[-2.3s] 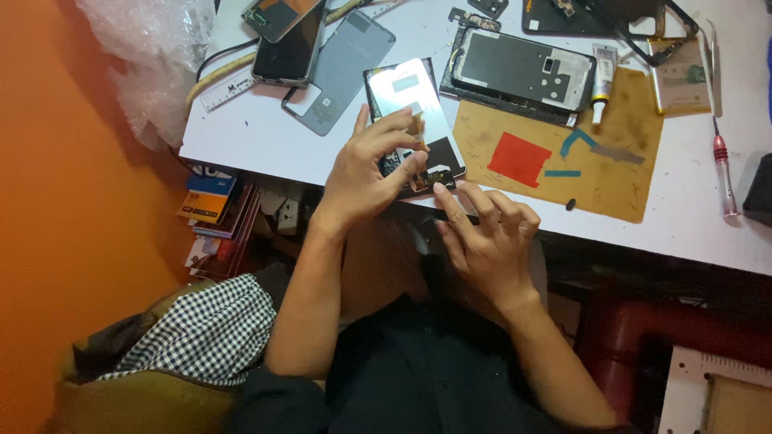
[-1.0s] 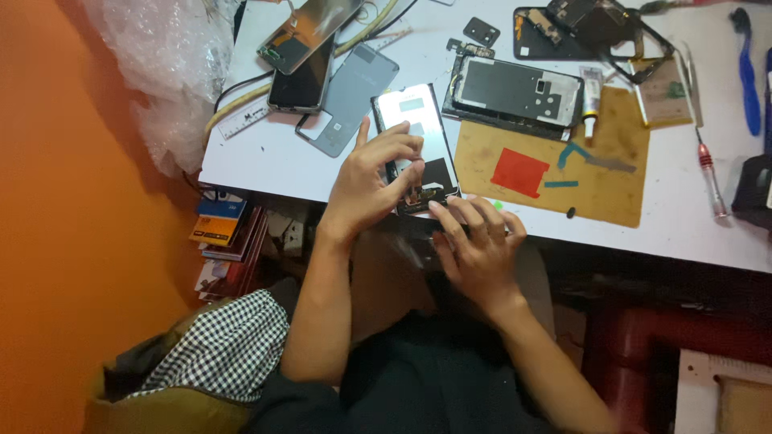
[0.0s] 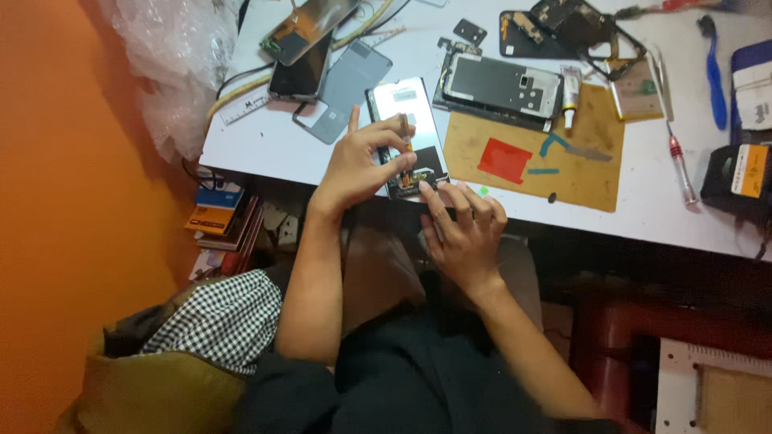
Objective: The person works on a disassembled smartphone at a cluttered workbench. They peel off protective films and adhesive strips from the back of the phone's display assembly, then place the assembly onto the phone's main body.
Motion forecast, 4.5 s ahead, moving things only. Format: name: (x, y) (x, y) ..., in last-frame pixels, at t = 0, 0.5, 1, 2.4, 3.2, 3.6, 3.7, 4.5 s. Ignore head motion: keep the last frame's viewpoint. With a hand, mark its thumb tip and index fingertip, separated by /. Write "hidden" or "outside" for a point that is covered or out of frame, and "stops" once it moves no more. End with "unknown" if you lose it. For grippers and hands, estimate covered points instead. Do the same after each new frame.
left hand: (418, 163)/(407, 160) (417, 156)/(405, 160) (418, 154)/(406, 160) (417, 156)/(406, 160) (418, 153)/(409, 156) (415, 149)/(414, 125) (411, 148)/(412, 117) (419, 176)/(404, 93)

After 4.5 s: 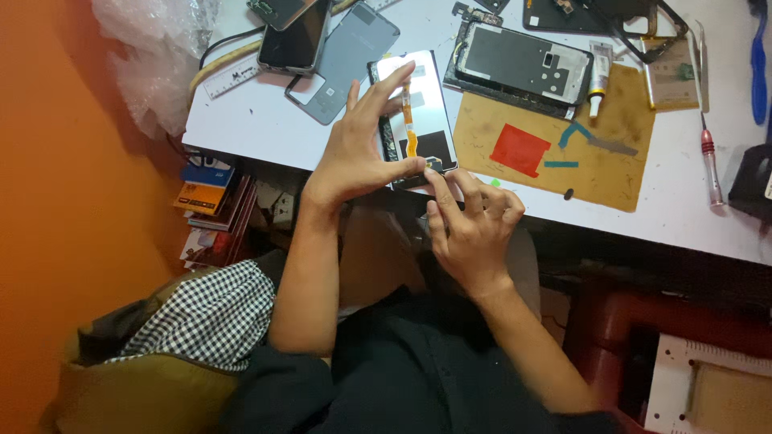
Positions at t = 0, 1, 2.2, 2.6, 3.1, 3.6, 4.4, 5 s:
phone display assembly with orange flex cable: (414, 116) (412, 116) (412, 117) (413, 117) (423, 112) (433, 121) (424, 114) (422, 123)
left hand: (427, 166)/(414, 70) (412, 157)/(413, 71) (412, 146)/(411, 68) (410, 144)/(410, 68) (420, 141)/(410, 61) stops
right hand: (433, 199)/(429, 170) (433, 200)/(429, 171) (436, 197)/(429, 171) (437, 199)/(430, 170) (440, 199)/(440, 163) (450, 203)/(451, 164) (439, 208)/(442, 167) (438, 206)/(442, 169)

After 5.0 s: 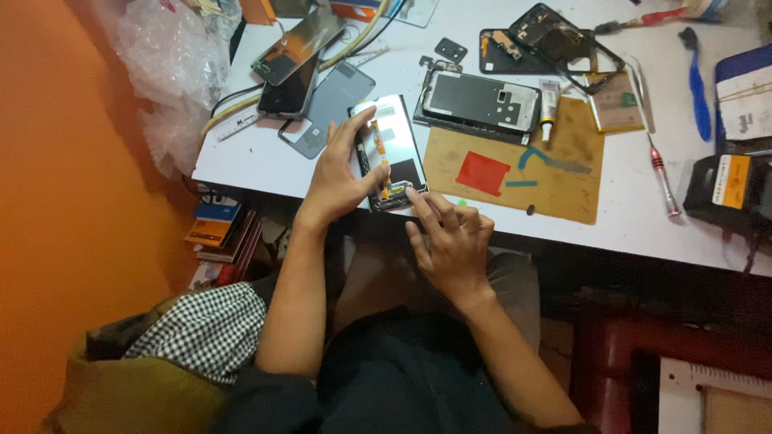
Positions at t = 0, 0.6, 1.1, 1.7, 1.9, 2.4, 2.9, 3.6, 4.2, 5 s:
phone display assembly with orange flex cable: (388, 152) (387, 148) (385, 147) (386, 149) (388, 147) (395, 146) (397, 143) (394, 146) (391, 167) (390, 168)
left hand: (390, 169)/(376, 107) (387, 168)/(378, 107) (391, 166)/(376, 104) (376, 166)/(372, 106) (382, 165)/(375, 105) (397, 171)/(371, 104) (380, 144)/(339, 90) (370, 110)/(380, 109) (392, 124)/(393, 131) (388, 126)/(391, 139)
right hand: (408, 224)/(408, 190) (407, 222)/(405, 188) (417, 200)/(423, 163) (407, 172)/(417, 153) (409, 163)/(419, 153) (411, 155)/(424, 143) (417, 152)/(418, 135) (430, 156)/(424, 147) (402, 107)/(404, 102) (399, 99)/(402, 102)

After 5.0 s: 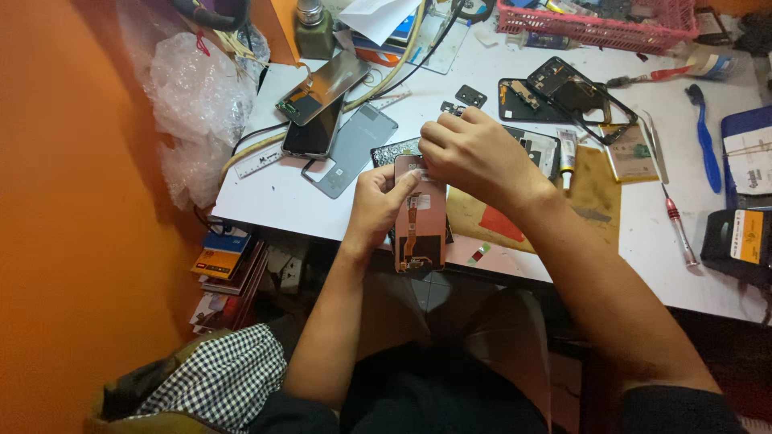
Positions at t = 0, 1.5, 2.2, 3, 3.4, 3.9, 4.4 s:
phone display assembly with orange flex cable: (420, 213) (436, 183) (457, 169) (553, 183) (614, 139) (643, 86) (621, 96)
black and silver phone main body: (531, 149) (531, 149) (531, 149) (531, 149) (531, 149) (522, 146) (509, 119)
left hand: (419, 172)/(420, 185) (420, 151)/(424, 152) (432, 130)/(443, 127) (540, 138)/(550, 141) (475, 159)/(474, 76) (458, 172)/(472, 94) (460, 124)/(442, 52)
right hand: (432, 148)/(436, 152) (523, 206)/(523, 188) (496, 179)/(446, 184) (596, 226)/(527, 198) (633, 193)/(578, 163) (635, 123)/(604, 89) (620, 134)/(593, 99)

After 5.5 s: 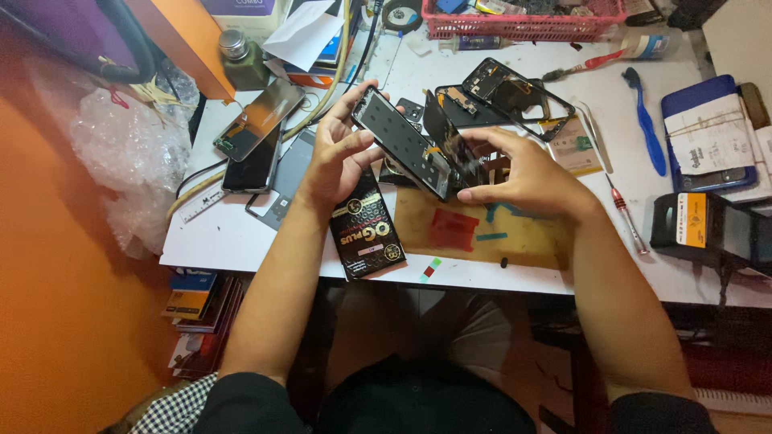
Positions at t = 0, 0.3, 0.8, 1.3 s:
phone display assembly with orange flex cable: (452, 139) (453, 144) (434, 141) (437, 128)
right hand: (463, 204)/(462, 138) (462, 203)/(461, 140) (448, 201)/(448, 133) (447, 187)/(448, 126)

